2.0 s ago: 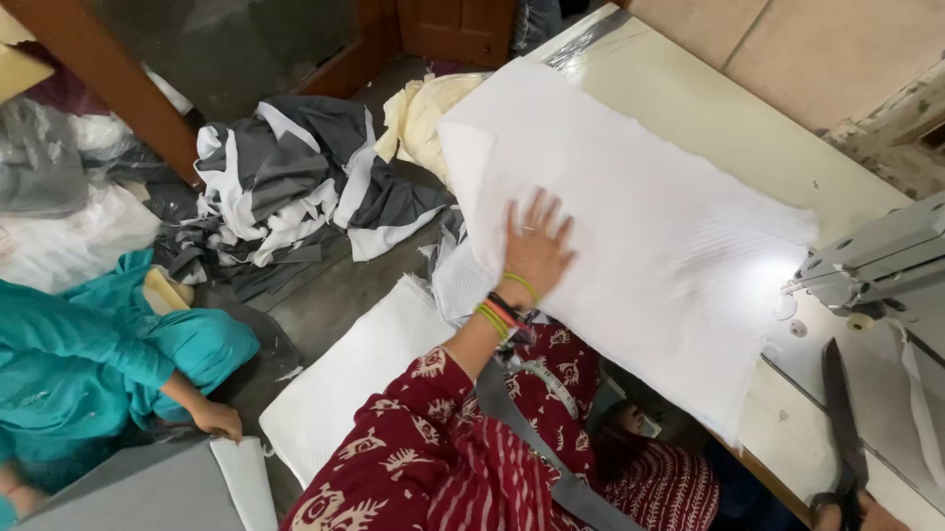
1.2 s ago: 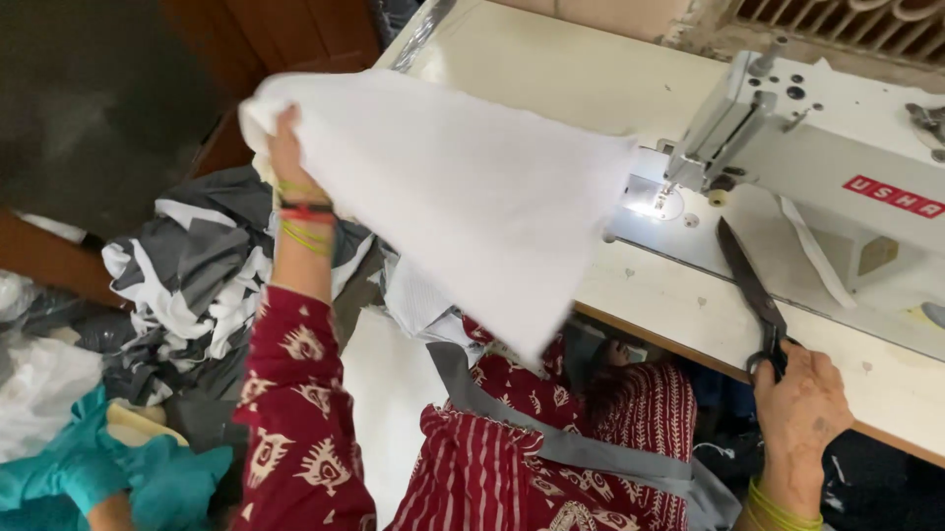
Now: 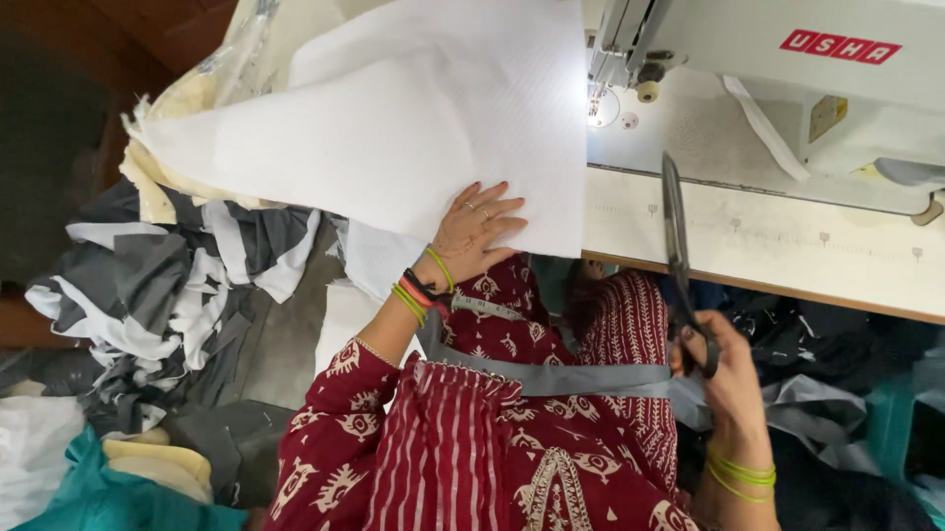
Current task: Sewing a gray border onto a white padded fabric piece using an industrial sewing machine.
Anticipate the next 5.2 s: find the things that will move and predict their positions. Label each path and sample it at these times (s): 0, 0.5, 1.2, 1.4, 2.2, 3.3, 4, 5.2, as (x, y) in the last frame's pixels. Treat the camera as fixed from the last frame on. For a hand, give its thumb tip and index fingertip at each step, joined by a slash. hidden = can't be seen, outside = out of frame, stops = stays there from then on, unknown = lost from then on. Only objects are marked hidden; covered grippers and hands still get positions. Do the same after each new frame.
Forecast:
white padded fabric piece: (421, 130) (428, 134) (415, 140) (417, 142) (424, 134) (427, 149) (408, 164) (399, 198)
black-handled scissors: (681, 280) (610, 366) (592, 324) (603, 343) (597, 309) (575, 299) (572, 302) (559, 280)
left hand: (515, 252)/(522, 224) (546, 232)/(547, 229) (534, 255)/(536, 250) (534, 256)/(536, 251) (536, 256)/(535, 252) (507, 280)/(510, 275) (501, 211)/(478, 154) (487, 270)/(470, 211)
right hand: (683, 332)/(680, 327) (661, 406)/(605, 419) (657, 348)/(585, 372) (665, 364)/(595, 391) (645, 337)/(592, 357) (598, 318)/(566, 341) (626, 327)/(562, 354) (594, 302)/(554, 329)

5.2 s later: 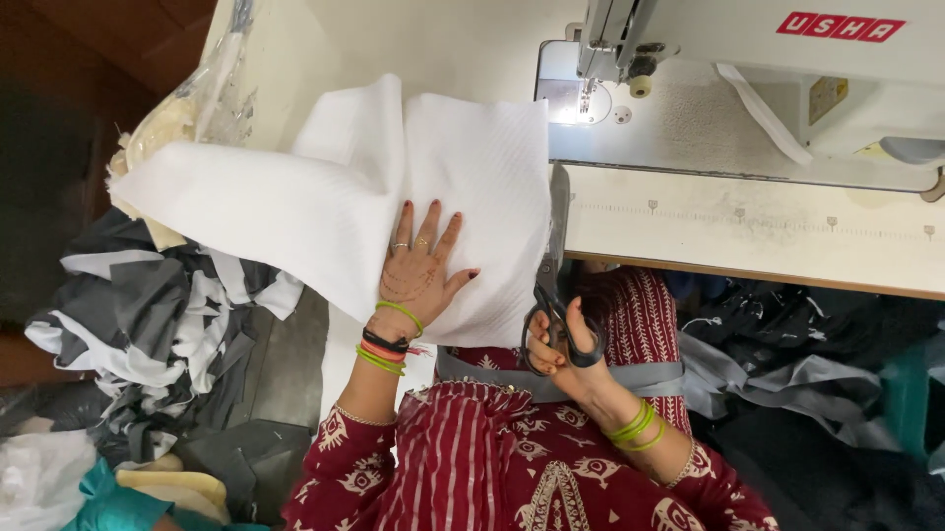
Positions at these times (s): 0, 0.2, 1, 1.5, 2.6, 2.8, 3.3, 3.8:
white padded fabric piece: (384, 204) (383, 201) (398, 215) (396, 214) (385, 162) (390, 166) (369, 175) (353, 219)
black-handled scissors: (551, 277) (552, 275) (558, 266) (563, 259) (773, 207) stops
left hand: (477, 272)/(457, 213) (490, 240)/(460, 198) (512, 233)/(493, 176) (503, 252)/(495, 193) (501, 113)/(483, 90) (510, 224)/(499, 193) (438, 203)/(438, 200) (270, 291)/(289, 284)
right hand: (586, 298)/(547, 328) (581, 302)/(549, 330) (586, 292)/(551, 320) (595, 289)/(566, 318) (617, 264)/(615, 236) (609, 268)/(613, 235) (582, 248)/(585, 218) (495, 266)/(488, 239)

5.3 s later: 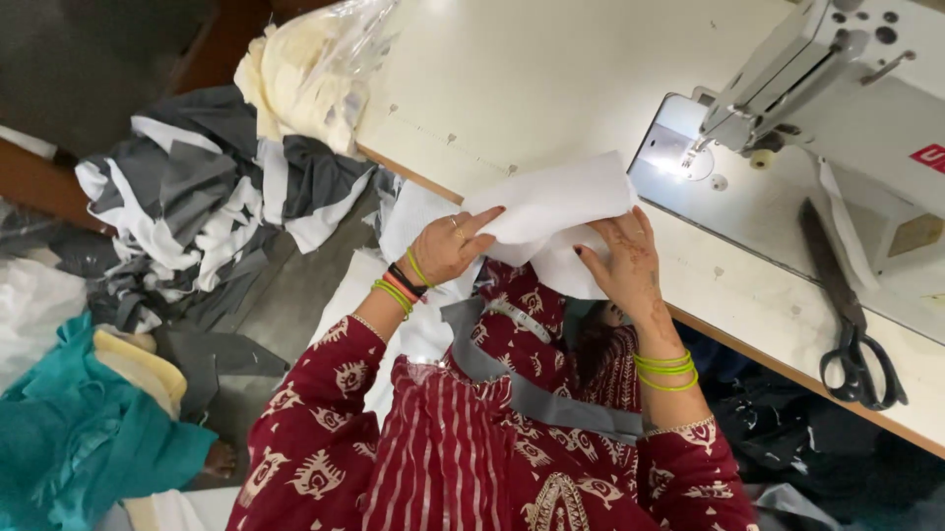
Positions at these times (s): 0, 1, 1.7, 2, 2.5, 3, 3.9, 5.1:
white padded fabric piece: (558, 218) (488, 115) (485, 142) (492, 134) (540, 138) (497, 198) stops
long gray fabric strip: (534, 401) (534, 401) (534, 401) (534, 401) (534, 401) (534, 401) (539, 394) (498, 336)
left hand: (489, 239)/(496, 215) (470, 156)/(455, 107) (377, 194)/(370, 173) (480, 165)/(466, 124) (523, 180)/(501, 126) (505, 288)/(516, 268) (541, 435)/(551, 434) (369, 246)/(367, 244)
right hand: (580, 250)/(589, 218) (553, 245)/(550, 195) (576, 202)/(608, 157) (588, 199)/(616, 156) (591, 225)/(611, 186) (652, 389)/(640, 373) (551, 393)/(548, 383) (690, 426)/(687, 400)

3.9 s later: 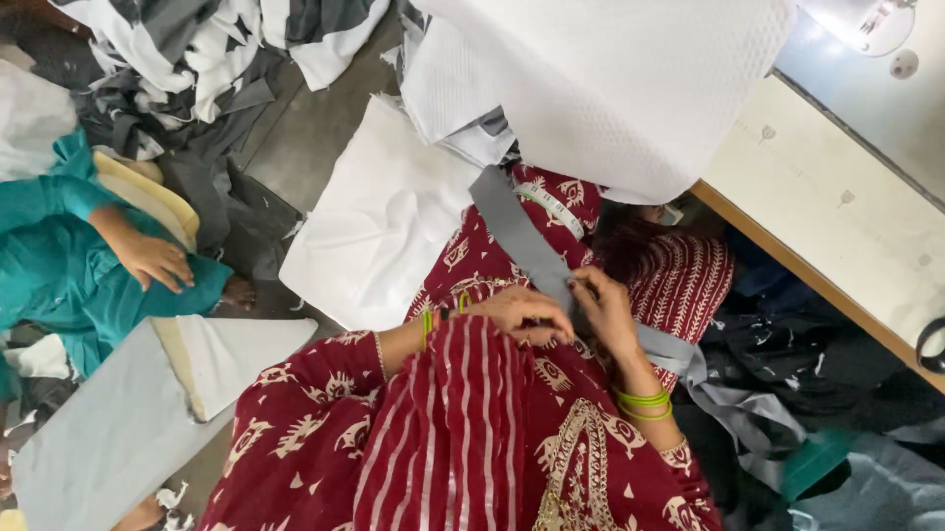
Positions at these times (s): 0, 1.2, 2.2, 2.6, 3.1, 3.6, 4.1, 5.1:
white padded fabric piece: (620, 66) (620, 66) (620, 66) (620, 66) (620, 66) outside outside outside
long gray fabric strip: (558, 283) (523, 219) (476, 256) (465, 174) (530, 99) (601, 58) (585, 77) (646, 89)
left hand: (556, 332)/(567, 331) (372, 88)/(369, 85) (282, 43)/(284, 64) outside outside outside outside outside
right hand: (573, 286)/(571, 276) (717, 339)/(723, 314) (697, 377)/(726, 335) (571, 263)/(582, 209) (592, 311)/(601, 286) (545, 293)/(559, 264) (570, 216)/(590, 170) (614, 219)/(611, 202)

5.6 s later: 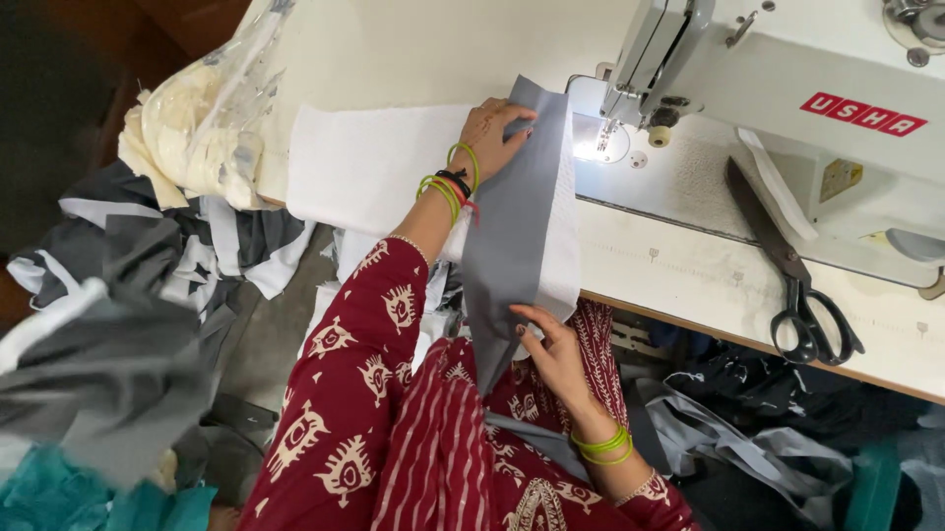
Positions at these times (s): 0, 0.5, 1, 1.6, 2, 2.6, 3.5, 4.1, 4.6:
white padded fabric piece: (421, 177) (421, 179) (417, 175) (422, 175) (425, 174) (431, 193) (439, 199) (447, 188) (439, 192)
long gray fabric strip: (512, 236) (535, 244) (535, 247) (538, 252) (538, 254) (526, 284) (532, 293) (546, 289) (542, 282)
left hand: (527, 131)/(531, 119) (531, 138)/(532, 123) (540, 153)/(541, 120) (561, 169)/(566, 112) (571, 170)/(562, 128) (584, 242)/(578, 171) (603, 231)/(600, 164) (581, 196)/(589, 180) (528, 171)/(517, 164)
right hand: (521, 331)/(515, 309) (554, 348)/(547, 330) (557, 348)/(552, 326) (556, 355)/(553, 332) (547, 360)/(546, 334) (507, 409)/(499, 386) (516, 398)/(507, 375) (537, 417)/(527, 391) (530, 420)/(523, 395)

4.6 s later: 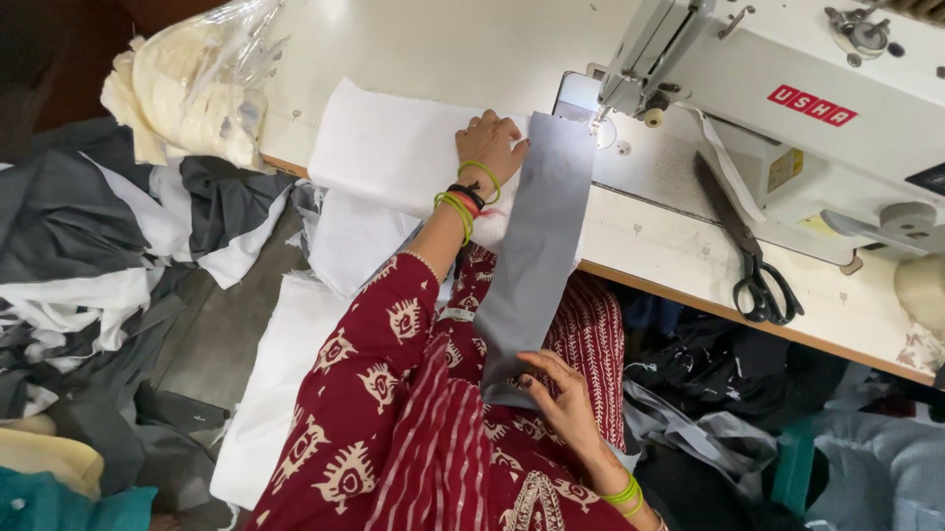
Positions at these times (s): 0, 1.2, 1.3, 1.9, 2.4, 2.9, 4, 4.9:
left hand: (526, 146)/(514, 139) (549, 143)/(542, 123) (562, 154)/(564, 138) (583, 201)/(590, 164) (577, 192)/(582, 146) (580, 197)/(588, 146) (567, 223)/(582, 193) (562, 205)/(579, 175)
right hand: (527, 380)/(520, 356) (545, 386)/(535, 364) (543, 387)/(536, 365) (540, 388)/(531, 365) (534, 380)/(524, 357) (526, 379)/(516, 356) (542, 395)/(533, 368) (531, 378)/(524, 351)

